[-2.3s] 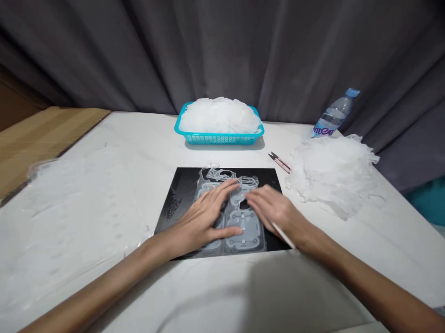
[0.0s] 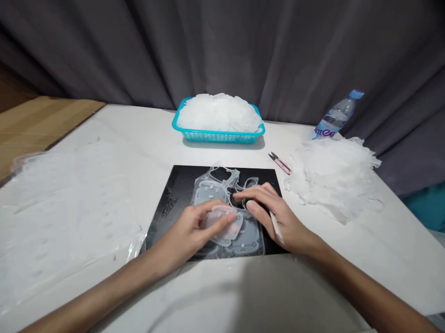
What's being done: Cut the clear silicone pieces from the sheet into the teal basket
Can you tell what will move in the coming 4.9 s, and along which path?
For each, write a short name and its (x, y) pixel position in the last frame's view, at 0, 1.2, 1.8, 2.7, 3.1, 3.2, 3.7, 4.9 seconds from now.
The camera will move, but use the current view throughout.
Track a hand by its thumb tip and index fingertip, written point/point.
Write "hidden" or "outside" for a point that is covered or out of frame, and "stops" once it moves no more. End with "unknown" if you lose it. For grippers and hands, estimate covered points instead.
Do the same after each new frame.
white tweezers: (276, 228) (270, 212) (265, 244) (244, 81) (278, 130) (269, 172) (251, 228) (253, 234)
clear silicone sheet: (228, 202) (232, 203) (217, 208) stops
clear silicone piece: (225, 225) (231, 225) (229, 217) (228, 93) hidden hidden hidden hidden
left hand: (237, 215)/(231, 224) (230, 224)/(235, 226) (226, 216)/(236, 219) (207, 230)/(219, 200) (203, 236)/(218, 199) (206, 236)/(220, 199) (213, 235)/(224, 206) (214, 239)/(225, 203)
right hand: (247, 205)/(238, 203) (251, 198)/(251, 202) (244, 217)/(239, 215) (239, 74)/(241, 81) (268, 104)/(247, 122) (265, 142)/(238, 157) (224, 226)/(219, 225) (230, 231)/(218, 229)

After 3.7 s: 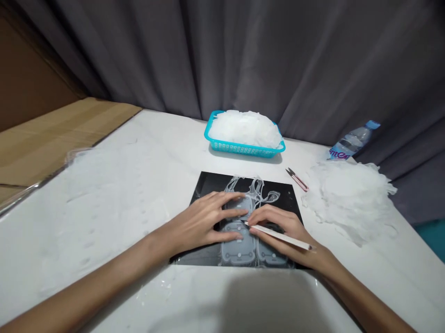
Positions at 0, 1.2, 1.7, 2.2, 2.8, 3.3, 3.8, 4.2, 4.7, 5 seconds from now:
white tweezers: (280, 236) (282, 241) (267, 247) (302, 191) (280, 260) (268, 244) (273, 246) (265, 238) (278, 234) (274, 229)
clear silicone sheet: (253, 213) (253, 213) (253, 213) (255, 216) (256, 209) (256, 210) (256, 213) (254, 214) (259, 219) (259, 221)
clear silicone piece: (238, 207) (238, 207) (238, 207) (270, 182) (233, 223) (233, 221) (235, 223) (239, 244) (242, 230) (243, 243)
left hand: (239, 239)/(249, 213) (240, 243)/(250, 210) (239, 241)/(250, 209) (241, 239)/(245, 191) (244, 210)/(233, 226) (249, 214)/(236, 212) (252, 217)/(234, 212) (258, 229)/(243, 221) (252, 222)/(249, 225) (253, 229)/(256, 236)
right hand: (254, 231)/(249, 230) (258, 236)/(248, 233) (250, 233)/(237, 222) (280, 180)/(273, 179) (248, 248)/(230, 234) (256, 220)/(244, 205) (255, 227)/(256, 233) (260, 218)/(259, 225) (256, 216)/(248, 217) (250, 219)/(250, 224)

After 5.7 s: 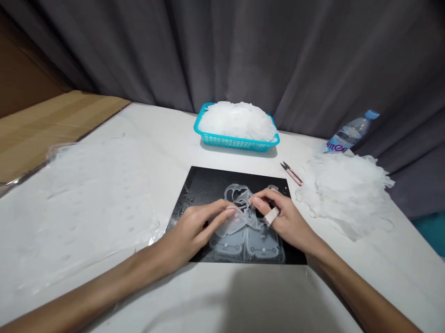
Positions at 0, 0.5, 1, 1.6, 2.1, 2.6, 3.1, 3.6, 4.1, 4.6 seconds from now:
white tweezers: (272, 216) (263, 229) (268, 212) (270, 245) (289, 127) (249, 95) (317, 237) (300, 236) (303, 237) (299, 238)
clear silicone sheet: (246, 217) (248, 214) (248, 211) (246, 210) (243, 216) (240, 218) (237, 205) (241, 200) (240, 196) (240, 196)
clear silicone piece: (231, 221) (227, 223) (231, 224) (231, 221) (255, 124) hidden hidden hidden hidden hidden
clear silicone piece: (264, 241) (264, 241) (264, 241) (264, 241) (264, 241) (264, 241) (252, 222) (253, 218) (255, 210) (255, 210)
clear silicone piece: (228, 244) (228, 244) (228, 244) (228, 244) (228, 244) (218, 236) (219, 213) (221, 210) (221, 206) (221, 206)
left hand: (231, 215)/(239, 218) (240, 220)/(237, 221) (240, 225)/(241, 223) (239, 215)/(234, 215) (232, 253)/(246, 222) (217, 252)/(239, 220) (209, 214)/(218, 186) (245, 267)/(262, 241) (243, 267)/(263, 232) (244, 267)/(262, 230)
right hand: (252, 201)/(250, 208) (244, 220)/(245, 227) (263, 194)/(263, 195) (251, 220)/(247, 219) (270, 117)/(270, 120) (248, 98)/(244, 107) (274, 222)/(257, 224) (270, 233)/(264, 235) stops

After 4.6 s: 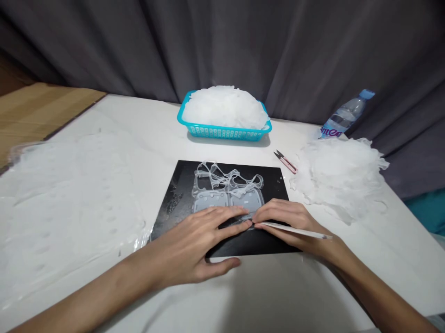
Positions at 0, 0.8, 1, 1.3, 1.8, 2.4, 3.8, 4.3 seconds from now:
white tweezers: (292, 229) (294, 239) (292, 253) (285, 248) (293, 193) (292, 284) (261, 248) (274, 236)
clear silicone piece: (245, 203) (245, 203) (245, 203) (244, 205) (254, 178) (233, 214) (228, 224) (229, 230)
left hand: (237, 263)/(255, 223) (238, 262)/(255, 224) (238, 265)/(256, 226) (235, 264)/(253, 226) (233, 262)/(254, 226) (233, 201)/(237, 219) (243, 220)/(226, 218) (248, 231)/(236, 222)
right hand: (262, 229)/(255, 227) (267, 229)/(257, 228) (263, 228)/(251, 223) (258, 225)/(248, 212) (272, 176)/(263, 177) (252, 245)/(234, 218) (254, 219)/(253, 227) (257, 216)/(256, 220)

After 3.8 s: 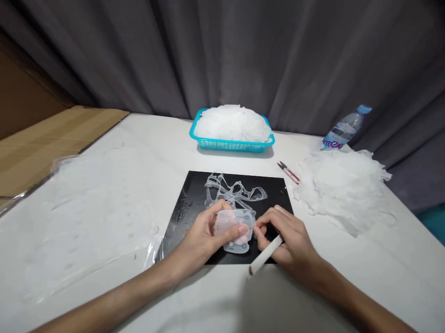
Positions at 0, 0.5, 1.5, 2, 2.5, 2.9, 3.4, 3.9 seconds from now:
white tweezers: (266, 254) (278, 244) (266, 237) (280, 225) (272, 235) (279, 251) (267, 227) (272, 253)
clear silicone sheet: (233, 195) (235, 198) (237, 203) (241, 198) (237, 202) stops
clear silicone piece: (234, 230) (236, 235) (249, 248) (240, 231) (240, 244) (239, 239) (233, 279) (233, 229)
left hand: (249, 227)/(233, 225) (253, 237)/(242, 229) (246, 254)/(251, 264) (245, 228)/(242, 224) (251, 238)/(248, 240) (247, 232)/(245, 239) (243, 269)/(260, 270) (232, 229)/(240, 226)
right hand: (259, 227)/(258, 234) (262, 224)/(261, 228) (256, 233)/(260, 236) (259, 214)/(256, 221) (257, 233)/(261, 241) (257, 233)/(259, 239) (262, 215)/(263, 219) (254, 223)/(252, 214)

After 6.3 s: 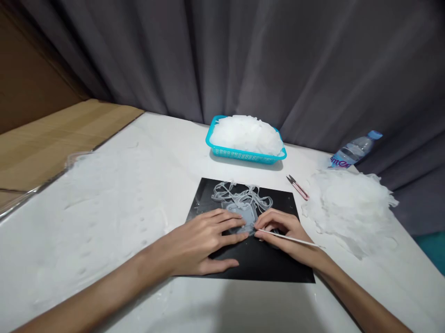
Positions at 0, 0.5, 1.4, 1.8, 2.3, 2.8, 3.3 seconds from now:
white tweezers: (289, 239) (290, 245) (292, 251) (291, 254) (285, 252) (289, 255) (287, 251)
left hand: (237, 264)/(253, 236) (238, 276)/(255, 241) (233, 291)/(252, 240) (235, 282)/(255, 241) (237, 279)/(253, 239) stops
right hand: (256, 233)/(255, 231) (260, 242)/(254, 242) (263, 243)/(256, 243) (259, 245)/(255, 244) stops

